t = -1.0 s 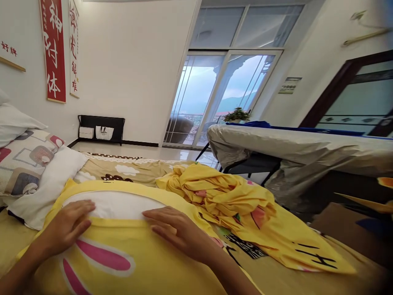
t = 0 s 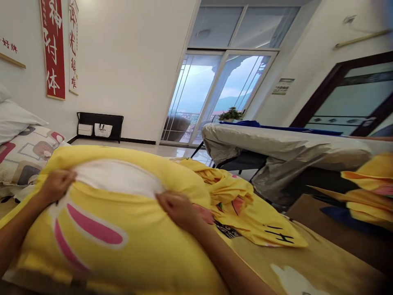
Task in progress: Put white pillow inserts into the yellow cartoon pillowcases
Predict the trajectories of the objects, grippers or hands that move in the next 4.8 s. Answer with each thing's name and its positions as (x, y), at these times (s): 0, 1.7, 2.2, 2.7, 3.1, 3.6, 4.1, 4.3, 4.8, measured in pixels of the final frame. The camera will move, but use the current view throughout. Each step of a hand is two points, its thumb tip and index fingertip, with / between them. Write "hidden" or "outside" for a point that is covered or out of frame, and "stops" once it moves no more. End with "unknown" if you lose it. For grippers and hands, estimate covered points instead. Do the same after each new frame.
yellow rabbit pillowcase: (117, 217) (132, 210) (121, 216) (128, 211) (127, 222) (125, 236) (126, 219) (122, 223) (121, 232)
white pillow insert: (115, 180) (122, 167) (115, 178) (121, 173) (114, 183) (113, 197) (112, 188) (114, 194) (111, 208)
left hand: (69, 167)/(59, 181) (54, 151)/(56, 152) (64, 158)/(65, 160) (68, 157)/(68, 159) (70, 171)/(71, 172) (75, 202)/(75, 198) (66, 171)/(59, 176) (67, 179)/(60, 184) (66, 193)/(63, 197)
right hand: (167, 186)/(178, 202) (187, 163)/(182, 166) (176, 171)/(172, 175) (185, 165)/(181, 169) (183, 180)/(175, 178) (157, 210)/(160, 214) (173, 184)/(183, 195) (167, 191)/(174, 200) (161, 212)/(166, 220)

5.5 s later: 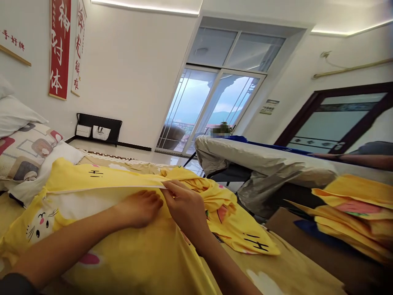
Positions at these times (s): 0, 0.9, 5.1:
white pillow insert: (95, 203) (93, 220) hidden
left hand: (152, 211)/(158, 207) (178, 215)/(187, 197) unknown
right hand: (161, 184)/(159, 190) (186, 195)/(180, 193) (205, 202)/(181, 187)

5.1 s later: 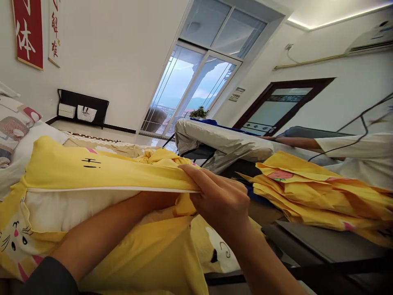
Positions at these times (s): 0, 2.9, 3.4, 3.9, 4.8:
yellow rabbit pillowcase: (114, 213) (110, 191) (105, 196) (102, 197) (99, 197)
white pillow insert: hidden (93, 220) (84, 232) (87, 234) (84, 234)
right hand: (199, 183)/(177, 169) (174, 148)/(174, 153) (183, 149)/(172, 152) unknown

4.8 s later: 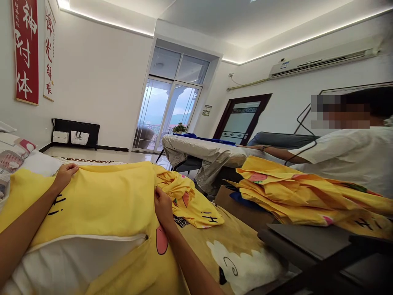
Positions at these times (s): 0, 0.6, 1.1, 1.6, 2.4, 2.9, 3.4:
yellow rabbit pillowcase: (92, 221) (95, 217) (92, 216) (84, 204) (75, 195) (78, 208) (80, 209)
white pillow insert: (77, 262) (73, 258) (69, 260) (60, 244) (91, 233) (79, 233) hidden
left hand: (81, 166)/(77, 171) (70, 158)/(68, 163) (63, 159)/(63, 163) (63, 165)/(51, 173) (94, 205)/(98, 205) (127, 254)/(134, 243) unknown
right hand: (149, 188)/(147, 193) (158, 180)/(154, 190) (149, 161)/(147, 170) (142, 188)/(140, 196) (123, 257)/(133, 252) (164, 268)/(161, 276) (155, 264)/(155, 271)

